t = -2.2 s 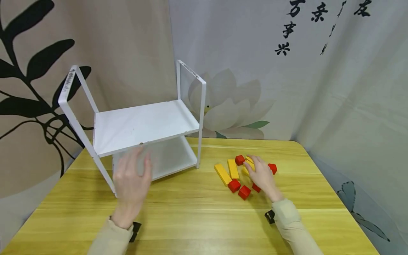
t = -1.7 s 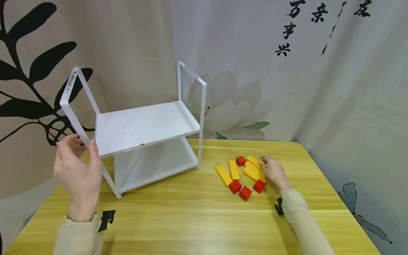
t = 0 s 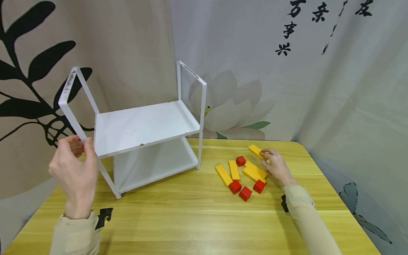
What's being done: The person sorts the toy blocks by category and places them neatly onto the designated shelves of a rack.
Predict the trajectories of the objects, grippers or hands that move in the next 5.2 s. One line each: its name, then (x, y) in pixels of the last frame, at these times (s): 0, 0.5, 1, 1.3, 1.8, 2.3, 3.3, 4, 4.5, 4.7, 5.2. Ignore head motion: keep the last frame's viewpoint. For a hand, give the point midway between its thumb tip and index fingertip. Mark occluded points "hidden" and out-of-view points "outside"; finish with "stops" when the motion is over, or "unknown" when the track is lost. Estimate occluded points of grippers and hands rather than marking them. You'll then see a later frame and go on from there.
yellow rectangular block: (258, 153) (242, 138) (207, 133) (179, 134) (131, 138) (120, 136) (113, 138) stops
right hand: (256, 156) (240, 144) (208, 141) (180, 141) (131, 146) (115, 146) (109, 150) (171, 149) (223, 155) (237, 158) (251, 163)

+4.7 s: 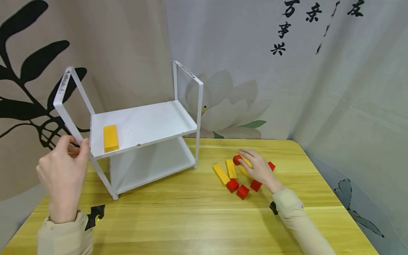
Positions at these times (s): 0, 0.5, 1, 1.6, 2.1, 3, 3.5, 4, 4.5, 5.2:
yellow rectangular block: (247, 164) (247, 164) (250, 166) (253, 167) (253, 162) (229, 147) (194, 142) (161, 133) (136, 129) (125, 131)
right hand: (234, 156) (248, 162) (249, 169) (252, 169) (251, 163) (227, 152) (194, 147) (161, 139) (134, 136) (118, 141)

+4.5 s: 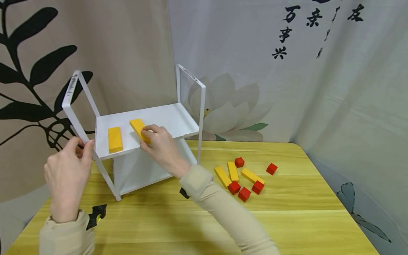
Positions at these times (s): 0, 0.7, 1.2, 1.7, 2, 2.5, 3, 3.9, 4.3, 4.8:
yellow rectangular block: (140, 130) (130, 132) stops
right hand: (138, 137) (123, 142) (121, 142) (137, 141) (157, 144) (205, 154) (238, 165) (250, 179) (252, 179) (250, 176)

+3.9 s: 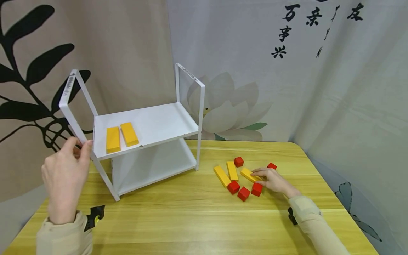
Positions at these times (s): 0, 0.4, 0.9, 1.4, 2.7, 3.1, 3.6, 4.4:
yellow rectangular block: (251, 176) (252, 176) (252, 173) (247, 164) (180, 134) (167, 132) (149, 134) (146, 133)
right hand: (249, 178) (251, 178) (249, 175) (242, 167) (179, 142) (164, 138) (145, 139) (144, 139)

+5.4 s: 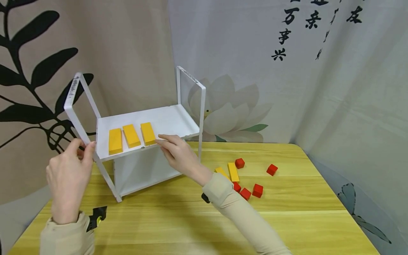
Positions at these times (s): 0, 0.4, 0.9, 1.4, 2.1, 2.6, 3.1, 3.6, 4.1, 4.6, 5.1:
yellow rectangular block: (233, 172) (233, 172) (233, 172) (233, 171) (231, 171) (231, 171) (232, 171) (231, 169) (230, 159) (224, 150) (206, 143)
right hand: (155, 144) (186, 155) (220, 168) (230, 172) (231, 174) (231, 174) (231, 174) (230, 172) (228, 164) (223, 156) (207, 151)

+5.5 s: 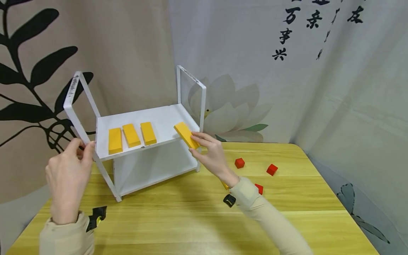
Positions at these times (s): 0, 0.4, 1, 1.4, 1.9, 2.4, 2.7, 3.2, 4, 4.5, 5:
yellow rectangular block: (187, 135) (172, 130) (165, 131) stops
yellow rectangular block: (225, 185) (225, 185) (225, 185) (225, 185) (225, 185) (225, 185) (225, 185) (225, 185) (222, 177) stops
right hand: (187, 143) (171, 136) (163, 136) (167, 135) (163, 135) (165, 136) (175, 140) (199, 152) (216, 176) stops

